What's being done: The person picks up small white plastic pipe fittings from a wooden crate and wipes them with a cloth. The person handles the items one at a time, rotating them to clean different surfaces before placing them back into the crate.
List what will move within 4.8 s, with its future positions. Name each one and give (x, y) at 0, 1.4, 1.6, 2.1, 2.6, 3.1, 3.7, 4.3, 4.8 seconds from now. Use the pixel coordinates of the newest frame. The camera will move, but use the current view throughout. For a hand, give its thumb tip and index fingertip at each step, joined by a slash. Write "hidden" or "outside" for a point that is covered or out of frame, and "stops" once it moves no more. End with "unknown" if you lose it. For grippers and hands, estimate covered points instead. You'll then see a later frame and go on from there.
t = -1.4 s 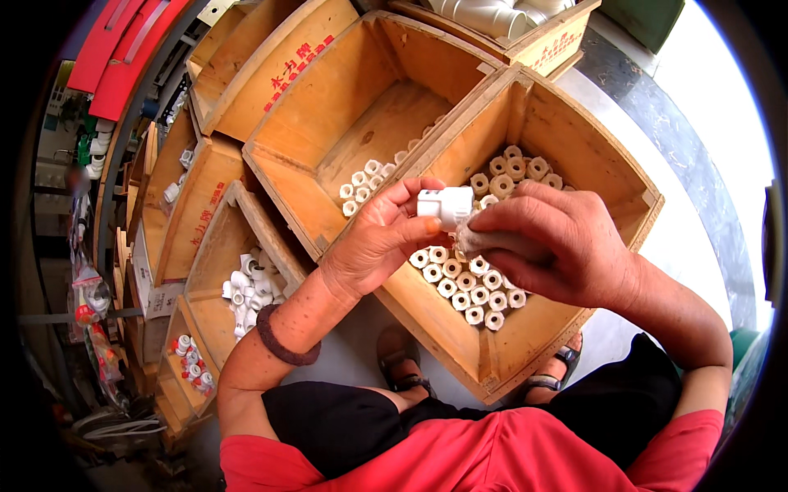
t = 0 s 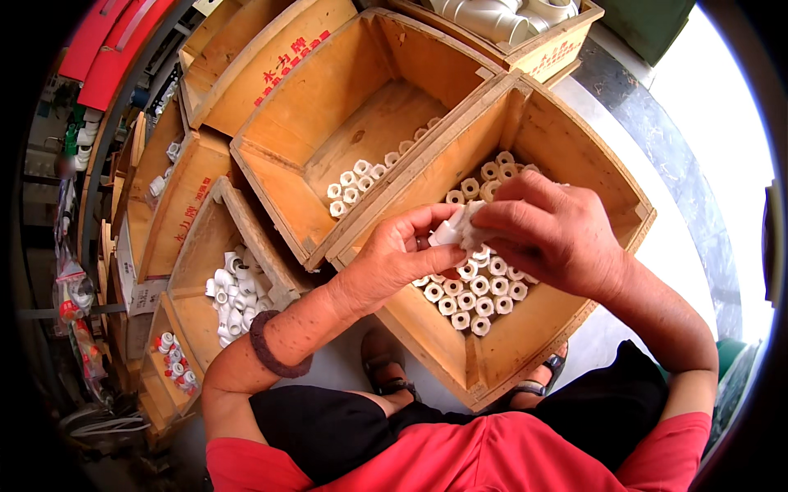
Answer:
white plastic pipe fitting: (451, 231) (439, 241) (440, 239) (440, 242) (441, 235) (446, 225) (437, 229) (421, 225) (436, 233)
grey-beige wiping cloth: (479, 228) (456, 239) (485, 220) (480, 232) (488, 231) (503, 211) (517, 170) (613, 104) (491, 220)
left hand: (461, 252)/(468, 213) (453, 262)/(463, 212) (440, 264)/(455, 215) (443, 263)/(448, 196) (447, 263)/(439, 203) (442, 260)/(440, 201) (434, 259)/(435, 204) (430, 245)/(426, 196) (431, 259)/(431, 195)
right hand: (497, 241)/(491, 213) (478, 253)/(466, 224) (503, 233)/(494, 208) (477, 248)/(471, 215) (475, 243)/(465, 216) (499, 227)/(488, 195) (531, 174)/(518, 144) (631, 103)/(619, 62) (485, 225)/(485, 205)

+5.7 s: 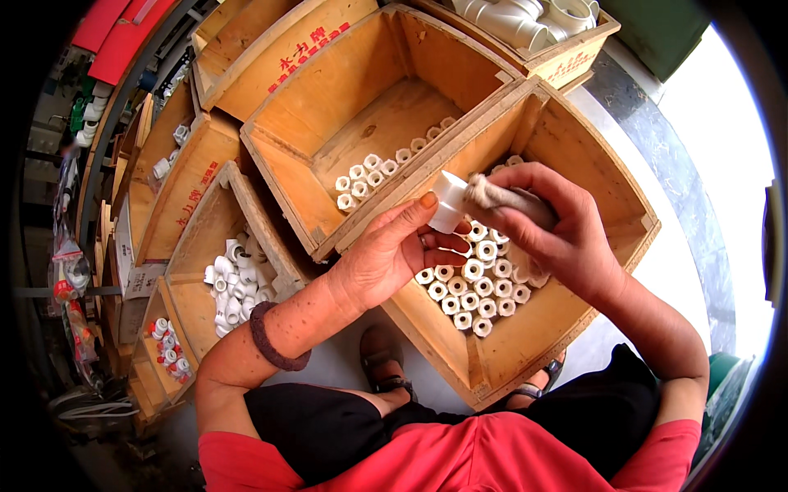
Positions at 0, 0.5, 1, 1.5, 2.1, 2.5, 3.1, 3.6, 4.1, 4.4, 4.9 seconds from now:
white plastic pipe fitting: (449, 203) (455, 215) (451, 222) (460, 238) (449, 211) (448, 206) (447, 222) (455, 218) (450, 211) (466, 237) (451, 214)
grey-beige wiping cloth: (507, 203) (508, 180) (483, 200) (480, 209) (515, 209) (476, 224) (467, 215) (498, 196) (496, 215) (515, 206) (487, 231)
left hand: (423, 195)/(459, 203) (427, 202)/(460, 215) (443, 219)/(457, 216) (463, 263)/(457, 207) (435, 223)/(451, 193) (430, 216)/(448, 187) (445, 234)/(457, 197) (444, 238)/(457, 194) (438, 230)/(451, 190) (454, 257)/(466, 205) (443, 229)/(456, 197)
right hand: (496, 220)/(493, 191) (517, 204)/(504, 172) (504, 219)/(486, 188) (501, 232)/(488, 193) (513, 219)/(507, 186) (503, 249)/(489, 222) (490, 252)/(479, 220) (519, 221)/(506, 191) (519, 248)/(501, 233) (522, 221)/(510, 192) (509, 264)/(486, 250)

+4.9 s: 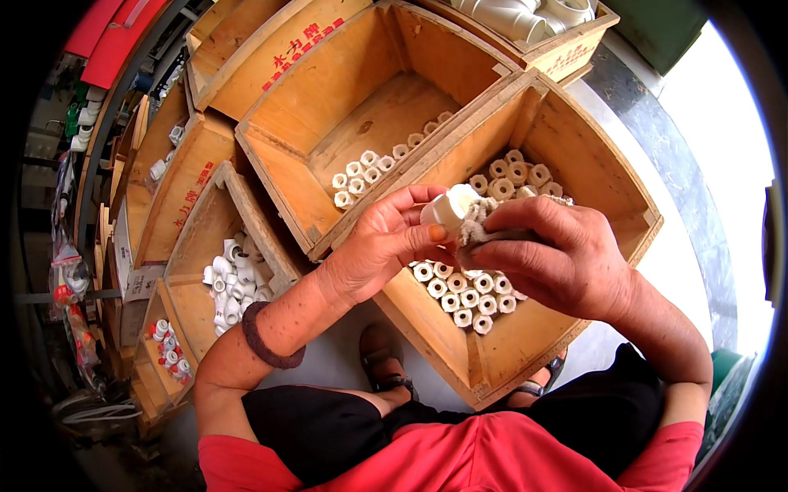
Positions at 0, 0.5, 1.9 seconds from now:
white plastic pipe fitting: (449, 210) (454, 218) (504, 222)
grey-beige wiping cloth: (486, 229) (491, 201) (553, 221)
left hand: (441, 227)/(454, 193) (442, 234)/(457, 195) (397, 156)/(335, 42)
right hand: (510, 262)/(486, 249) (522, 220)/(508, 192) (503, 258)/(506, 196)

